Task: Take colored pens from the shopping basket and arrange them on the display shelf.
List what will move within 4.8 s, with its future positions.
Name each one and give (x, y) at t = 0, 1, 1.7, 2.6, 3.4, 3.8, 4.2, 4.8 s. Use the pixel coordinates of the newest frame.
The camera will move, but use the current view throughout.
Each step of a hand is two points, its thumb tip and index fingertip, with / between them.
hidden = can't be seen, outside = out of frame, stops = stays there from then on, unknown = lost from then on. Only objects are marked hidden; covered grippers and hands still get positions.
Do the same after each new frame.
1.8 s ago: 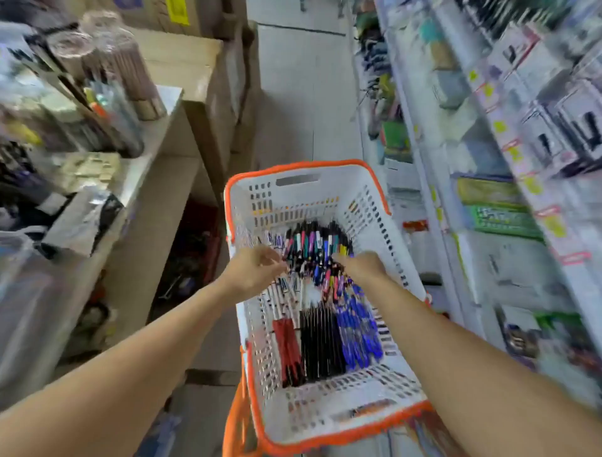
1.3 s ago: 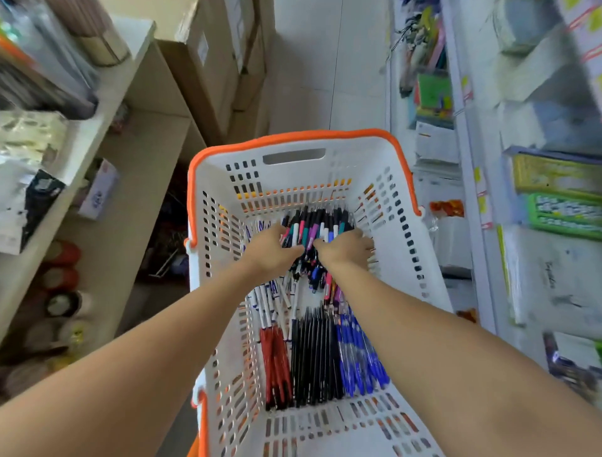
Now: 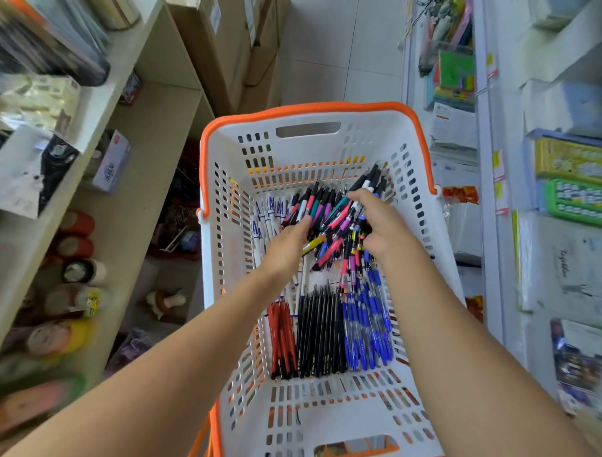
bunch of colored pens: (343, 221) (352, 242) outside hidden hidden hidden hidden hidden
left hand: (308, 216)/(310, 229) (309, 250)/(311, 234) (75, 393)/(86, 403) unknown
right hand: (341, 196)/(354, 200) (320, 246)/(329, 237) outside/(13, 436) unknown

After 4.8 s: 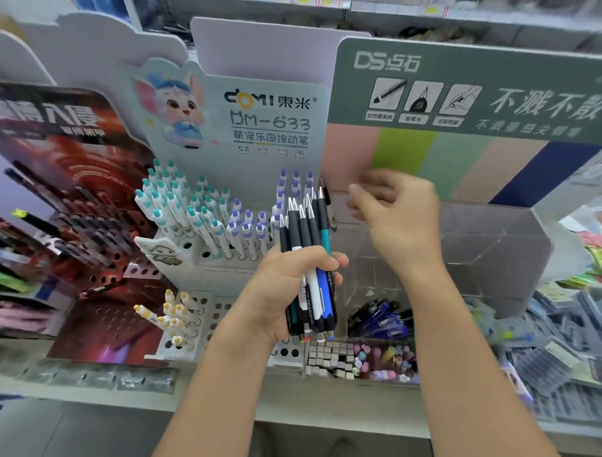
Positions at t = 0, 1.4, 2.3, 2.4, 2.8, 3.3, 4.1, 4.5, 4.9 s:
bunch of colored pens: (308, 269) (298, 267) (302, 270) (301, 271) (301, 270) (316, 273) (319, 264) (290, 253) (291, 258)
teal and black pen: (325, 231) (335, 216) stops
purple and black pen: hidden (318, 237) (364, 197) (369, 183) (344, 209) (335, 207) (335, 207) (335, 207) hidden
blue and black pen: (323, 281) (313, 279) (319, 282) (319, 282) (318, 280) (334, 282) (357, 275) (390, 183) (336, 212)
left hand: (335, 270)/(337, 253) (323, 265)/(335, 246) (335, 267)/(333, 252) (333, 267)/(332, 252) (333, 267)/(329, 253) (353, 269)/(350, 256) (361, 249)/(361, 251) (326, 237)/(317, 235) (328, 243)/(321, 239)
right hand: (348, 188)/(351, 181) (343, 211)/(341, 225) (360, 179)/(359, 171) (372, 157)/(373, 150) (343, 194)/(343, 194) (357, 200)/(355, 218) (339, 231)/(337, 241) (410, 167)/(415, 165) (361, 214)/(350, 187)

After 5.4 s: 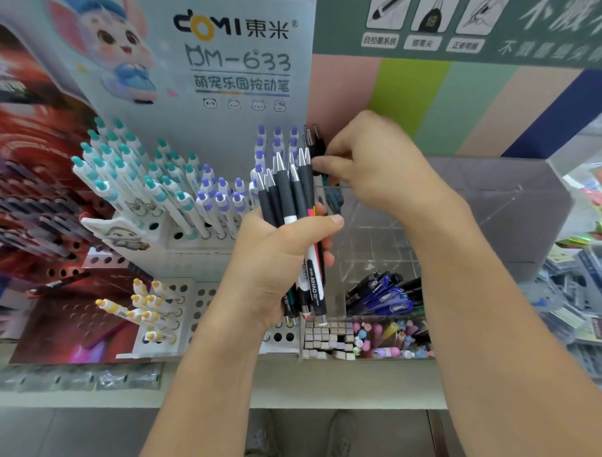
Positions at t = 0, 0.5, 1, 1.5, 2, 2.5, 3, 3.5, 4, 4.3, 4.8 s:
bunch of colored pens: (294, 237) (319, 234) (294, 233) (297, 230) (310, 229) (275, 223) (289, 226) (312, 232) (280, 227) (278, 228) (285, 230)
yellow and black pen: hidden (350, 201) (383, 131) (333, 156) (335, 156) (335, 156) hidden hidden hidden hidden hidden
pink and black pen: hidden (341, 240) (321, 246) (319, 238) (336, 227) (380, 130) (339, 166) stops
white and black pen: hidden hidden hidden hidden hidden (295, 231) (311, 236) (334, 241) (406, 136) (344, 174) (352, 168)
left hand: (340, 220)/(330, 217) (364, 226)/(362, 220) (329, 220)/(328, 227) (329, 212)/(328, 222) (354, 209)/(359, 216) (320, 189)/(302, 205) (332, 201)/(316, 212) (356, 220)/(343, 212) (329, 190)/(314, 219) (309, 186)/(299, 210) (319, 191)/(310, 212)
right hand: (311, 164)/(338, 178) (348, 174)/(343, 183) (397, 105)/(395, 105) (337, 147)/(337, 166) (325, 177)/(326, 196) (387, 116)/(384, 125) (333, 149)/(362, 186) (331, 209)/(333, 209) (429, 121)/(428, 123) (340, 160)/(339, 158) (327, 159)/(333, 149)

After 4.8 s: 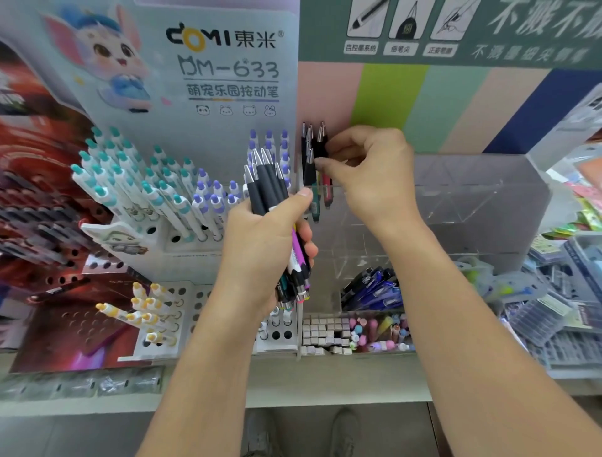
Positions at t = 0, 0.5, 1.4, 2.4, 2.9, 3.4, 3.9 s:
bunch of colored pens: (278, 228) (312, 233) (276, 217) (287, 219) (305, 226) (289, 210) (262, 212)
yellow and black pen: hidden (331, 222) (366, 143) (326, 196) stops
pink and black pen: hidden hidden hidden hidden hidden (338, 166) (365, 134)
purple and black pen: (297, 245) (324, 248) hidden (308, 241) (320, 242) (311, 209) (281, 216)
left hand: (309, 190)/(301, 211) (350, 219)/(353, 234) (302, 177)/(298, 202) (321, 182)/(313, 199) (339, 193)/(338, 205) (313, 155)/(329, 178) (280, 150)/(281, 201)
right hand: (317, 160)/(322, 150) (330, 187)/(328, 205) (395, 107)/(390, 111) (345, 149)/(349, 144) (334, 147)/(327, 169) (343, 132)/(330, 152) (384, 106)/(376, 113)

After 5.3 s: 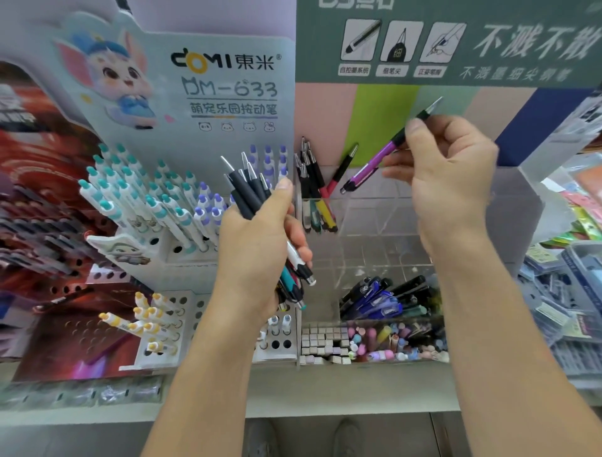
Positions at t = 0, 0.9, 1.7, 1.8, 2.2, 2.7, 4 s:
bunch of colored pens: (268, 231) (292, 230) (243, 208) (253, 216) (276, 223) (282, 223) (270, 221)
purple and black pen: (388, 148) (327, 188) hidden hidden hidden hidden hidden
pink and black pen: hidden hidden (406, 148) (392, 148) (338, 181) (330, 170) hidden
white and black pen: hidden hidden hidden hidden (280, 214) (288, 216) (339, 175)
left hand: (287, 180)/(291, 213) (310, 170)/(317, 198) (241, 150)/(260, 191) (255, 155)/(267, 195) (264, 149)/(291, 195) (268, 154)/(299, 192) (251, 150)/(279, 188)
right hand: (413, 125)/(405, 135) (350, 153)/(348, 163) (439, 118)/(437, 110) (416, 119)/(416, 111) (333, 160)/(341, 157) (334, 166)/(338, 159) (336, 172)/(338, 162)

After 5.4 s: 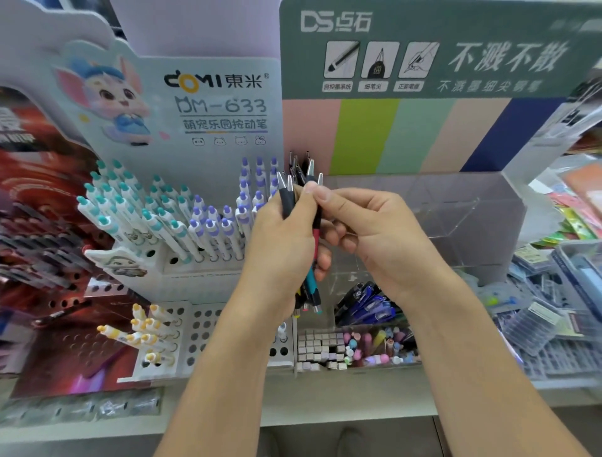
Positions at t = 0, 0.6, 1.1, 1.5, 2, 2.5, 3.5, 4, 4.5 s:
bunch of colored pens: (305, 240) (254, 231) (275, 234) (293, 242) (272, 231) (266, 237) (291, 236) hidden hidden
pink and black pen: (317, 231) (362, 164) (319, 189) (319, 173) (319, 173) hidden hidden hidden hidden
white and black pen: hidden hidden hidden (309, 196) (364, 169) (322, 190) hidden hidden hidden
teal and black pen: hidden (271, 267) (288, 276) (298, 275) (291, 267) (290, 257) (290, 236) (360, 171) (321, 188)
yellow and black pen: hidden hidden hidden hidden hidden hidden (299, 248) (283, 244) (274, 221)
left hand: (312, 181)/(323, 208) (243, 173)/(264, 202) (277, 183)/(285, 198) (307, 181)/(327, 206) (268, 165)/(307, 180) (285, 187)/(291, 176) (269, 168)/(298, 206) (257, 161)/(286, 193) (265, 189)/(291, 188)
right hand: (314, 195)/(306, 206) (402, 134)/(402, 132) (322, 165)/(318, 160) (320, 181)/(312, 189) (393, 131)/(386, 141) (323, 173)/(321, 173) (353, 150)/(348, 170) (399, 135)/(385, 138) (320, 172)/(319, 172)

